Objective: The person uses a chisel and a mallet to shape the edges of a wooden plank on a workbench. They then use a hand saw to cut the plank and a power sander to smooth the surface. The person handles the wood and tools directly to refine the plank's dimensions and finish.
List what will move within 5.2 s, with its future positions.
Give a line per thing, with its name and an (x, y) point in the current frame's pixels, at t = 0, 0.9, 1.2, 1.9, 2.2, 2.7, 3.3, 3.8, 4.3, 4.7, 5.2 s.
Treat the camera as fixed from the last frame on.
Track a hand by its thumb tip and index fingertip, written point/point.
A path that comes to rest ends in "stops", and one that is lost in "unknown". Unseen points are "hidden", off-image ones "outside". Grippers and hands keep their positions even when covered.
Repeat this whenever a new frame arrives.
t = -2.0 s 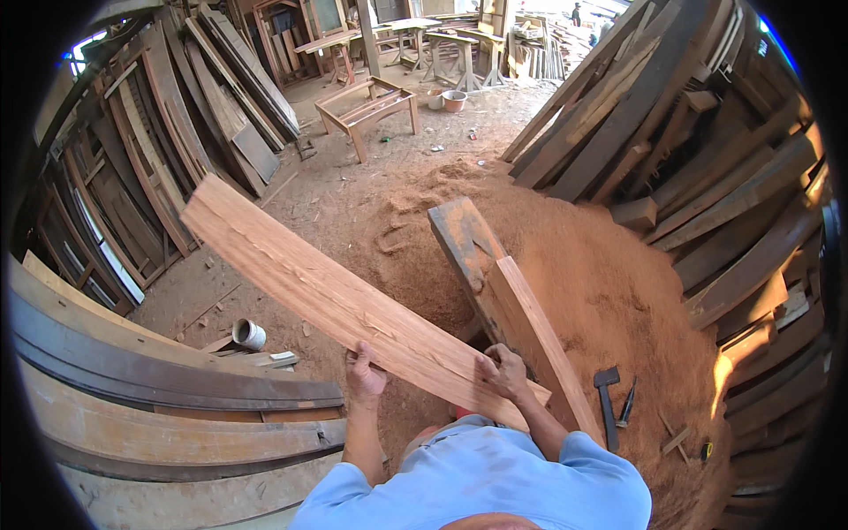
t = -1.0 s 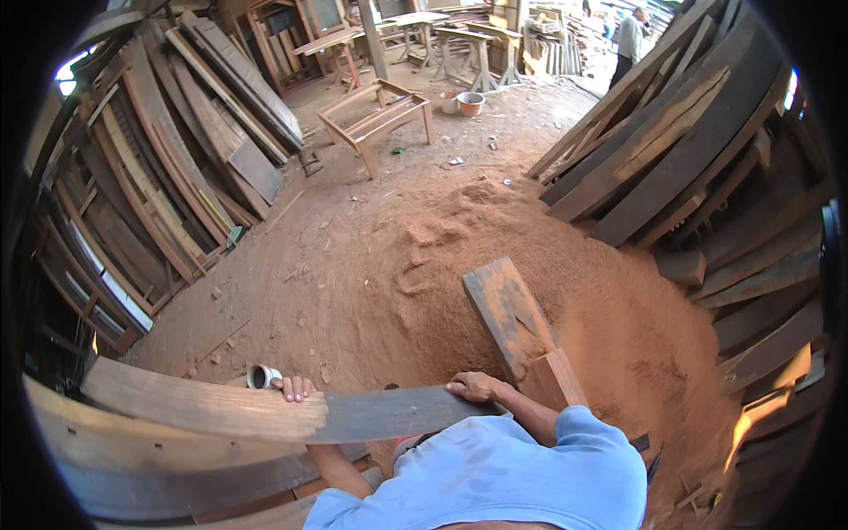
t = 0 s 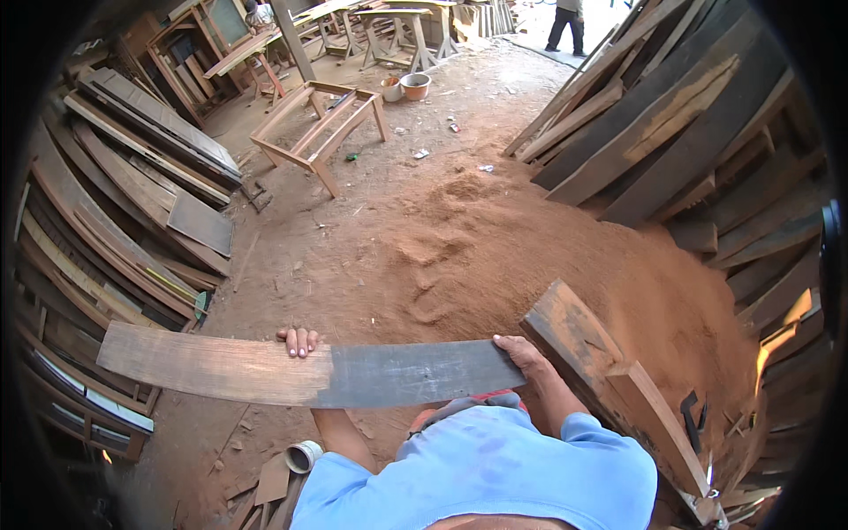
wide plank with a half dark grey face: (307, 374) (350, 254) (349, 209) (351, 182) (371, 166) (336, 167) (330, 116) (354, 96) (424, 70) (434, 54) outside
left hand: (273, 343)/(281, 329) (307, 245)/(315, 243) (320, 199)/(327, 197) (338, 180)/(343, 179) (359, 177)/(363, 179) (339, 159)/(343, 162) (332, 104)/(335, 110) (352, 82)/(352, 89) (417, 55)/(413, 64) (434, 43)/(431, 50) (384, 50)/(376, 53)
right hand: (494, 335)/(489, 348) (544, 252)/(545, 264) (534, 263)/(540, 271) (484, 295)/(486, 311) (499, 307)/(500, 321) (476, 256)/(479, 268) (453, 160)/(461, 172) (450, 142)/(455, 153) (468, 162)/(472, 175) (490, 126)/(489, 138) (406, 4)/(404, 9)

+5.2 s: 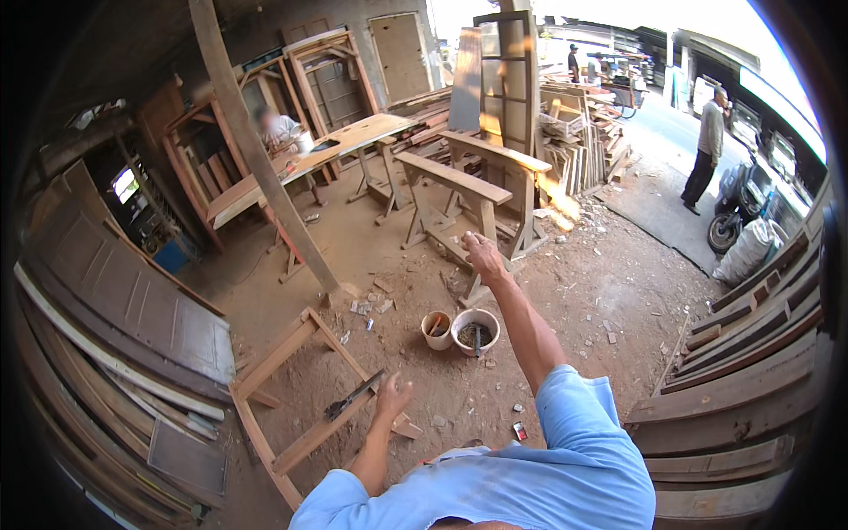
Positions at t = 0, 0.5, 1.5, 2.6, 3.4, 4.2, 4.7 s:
left hand: (411, 388)/(398, 377) (411, 529)/outside outside outside outside unknown
right hand: (472, 244)/(467, 250) (569, 468)/(570, 466) (424, 489)/(421, 480) outside outside unknown

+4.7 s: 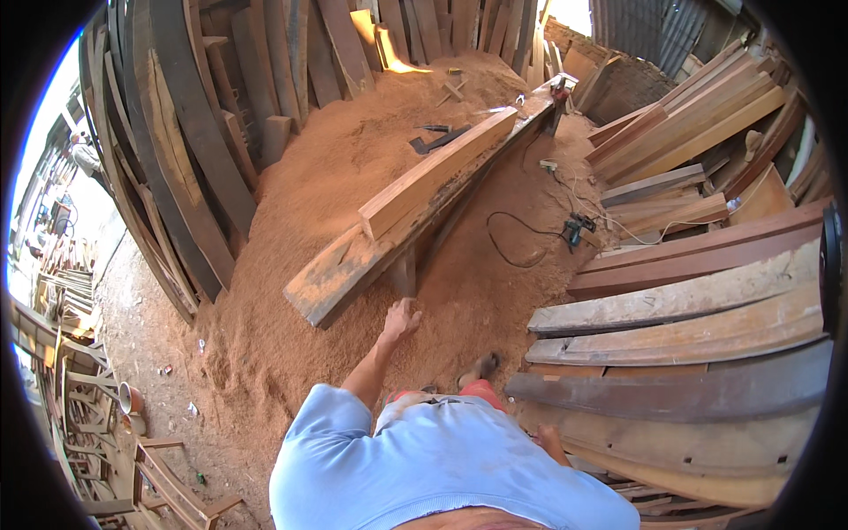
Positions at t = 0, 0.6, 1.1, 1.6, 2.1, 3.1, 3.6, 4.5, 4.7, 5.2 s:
planed reddish wooden plank: (440, 170) (440, 166) (444, 161) (468, 145) (464, 146) (462, 148) (467, 143) (464, 145) (462, 148) (458, 155)
metal try square: (501, 110) (501, 110) (501, 110) (501, 110) (501, 110) (501, 110) (501, 110) (497, 114) (473, 79) (455, 68)
left hand: (420, 316)/(410, 301) (409, 215)/(382, 201) (435, 187)/(410, 170) (484, 134)/(467, 120) (487, 145)/(470, 138) (492, 154)/(478, 145) (495, 136)/(487, 157) (488, 139)/(491, 152) (490, 136)/(492, 149) (516, 160)/(510, 170)
right hand: (535, 420)/(533, 427) (554, 278)/(558, 282) (539, 258)/(542, 265) (593, 289)/(589, 292) (576, 247)/(575, 249) (510, 134)/(511, 134) (509, 134)/(509, 137) (504, 120)/(501, 122) (482, 89)/(480, 89) (496, 135)/(480, 133)

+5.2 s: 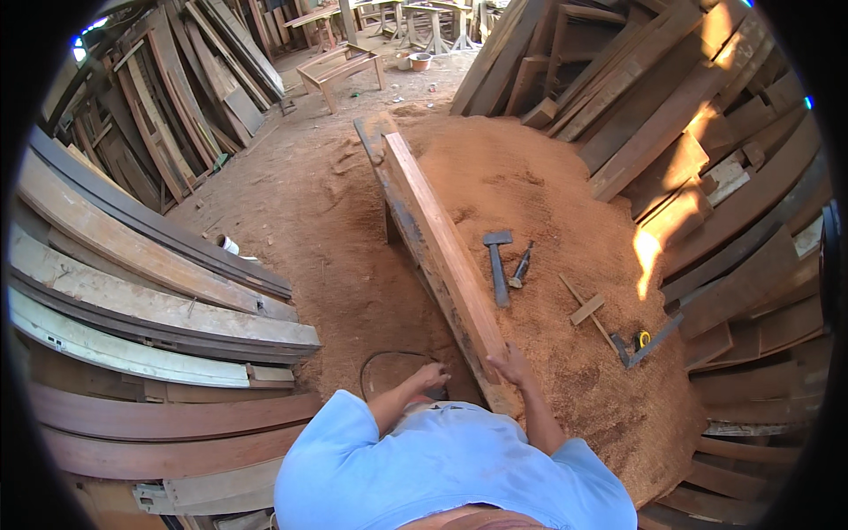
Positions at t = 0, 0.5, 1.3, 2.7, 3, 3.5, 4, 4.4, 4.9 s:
planed reddish wooden plank: (448, 252) (446, 252) (434, 308) (451, 281) (450, 282) (450, 281) (455, 281) (450, 276) (447, 289)
dark iron mallet: (498, 265) (498, 265) (498, 265) (504, 258) (542, 250) (589, 275) stops
dark-handled chisel: (522, 265) (522, 265) (522, 265) (522, 265) (522, 265) (522, 265) (525, 269) (547, 282) (581, 301)
left hand: (450, 378)/(446, 370) (395, 406)/(395, 405) (434, 403)/(416, 394) (438, 420)/(414, 409) (437, 420)/(414, 409) (438, 420)/(413, 408) (440, 421)/(415, 410) (436, 408)/(413, 398) (444, 399)/(419, 387)
right hand: (494, 360)/(513, 345) (487, 361)/(505, 344) (458, 413)/(457, 406) (509, 276)/(510, 282) (551, 280)/(549, 284) (539, 301)/(550, 290) (507, 288)/(511, 285) (533, 304)/(537, 296) (574, 301)/(572, 298)

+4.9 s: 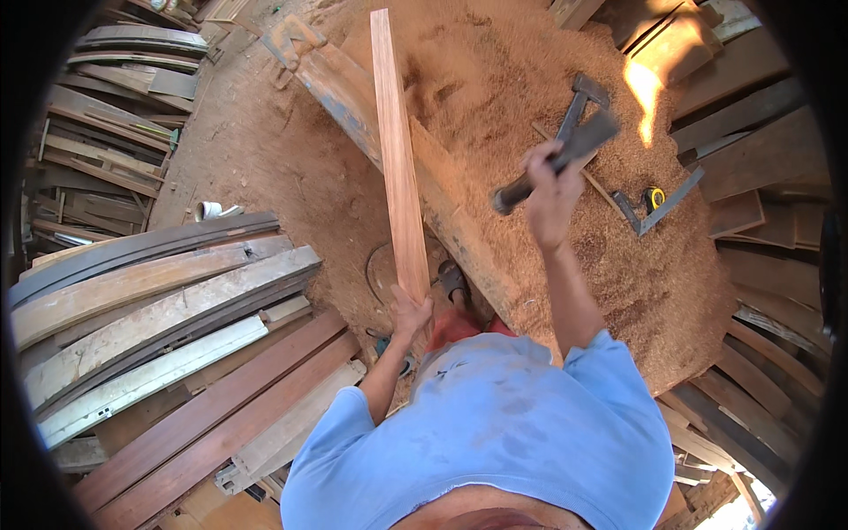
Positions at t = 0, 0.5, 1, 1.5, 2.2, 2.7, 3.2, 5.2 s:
planed reddish wooden plank: (400, 172) (398, 163) (399, 167) (396, 163) (392, 202) (401, 200) (398, 184) (383, 187)
dark-handled chisel: (554, 162) (504, 248) (584, 216) (615, 155) stops
left hand: (429, 297)/(400, 289) (424, 295)/(397, 289) (424, 292)/(397, 284) (433, 288)/(407, 283) (427, 291)/(428, 279) (440, 278)/(446, 272) (458, 271)/(460, 266) (442, 310)/(411, 301)
right hand: (540, 164)/(537, 160) (483, 258)/(483, 251) (579, 204)/(583, 208) (540, 254)/(544, 249) (534, 299)/(541, 299) (533, 296)/(537, 293) (536, 299)/(540, 297) (522, 304)/(530, 305)

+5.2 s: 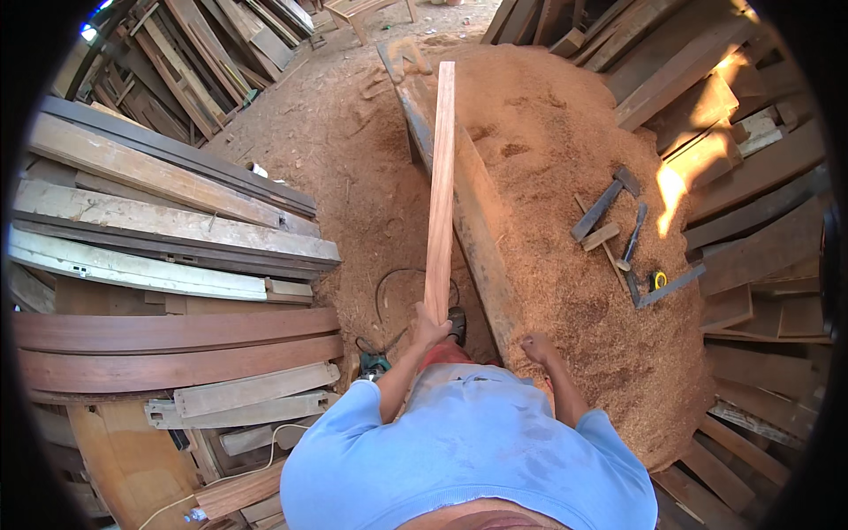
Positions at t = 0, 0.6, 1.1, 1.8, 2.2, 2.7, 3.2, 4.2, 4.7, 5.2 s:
planed reddish wooden plank: (440, 199) (446, 200) (454, 197) (464, 192) (466, 194) (470, 196) (469, 194) (468, 191) (461, 186) (455, 189)
red electric planer: hidden hidden hidden hidden (555, 506) (555, 506) (557, 510) (563, 495) (578, 364) (546, 287)
left hand: (448, 323)/(423, 307) (455, 293)/(462, 290) (468, 289)/(471, 293) (491, 284)/(479, 287) (502, 285)/(505, 247) (503, 310)/(527, 273) (500, 303)/(523, 265) (513, 290)/(490, 257) (527, 286)/(526, 268) (470, 271)/(445, 255)
right hand: (519, 344)/(525, 348) (517, 335)/(522, 337) (533, 359)/(534, 362) (527, 345)/(529, 350) (523, 367)/(522, 372) (499, 423)/(493, 426) (541, 495)/(539, 495) (580, 495)/(581, 491) (578, 375)/(577, 380) (547, 309)/(551, 312)

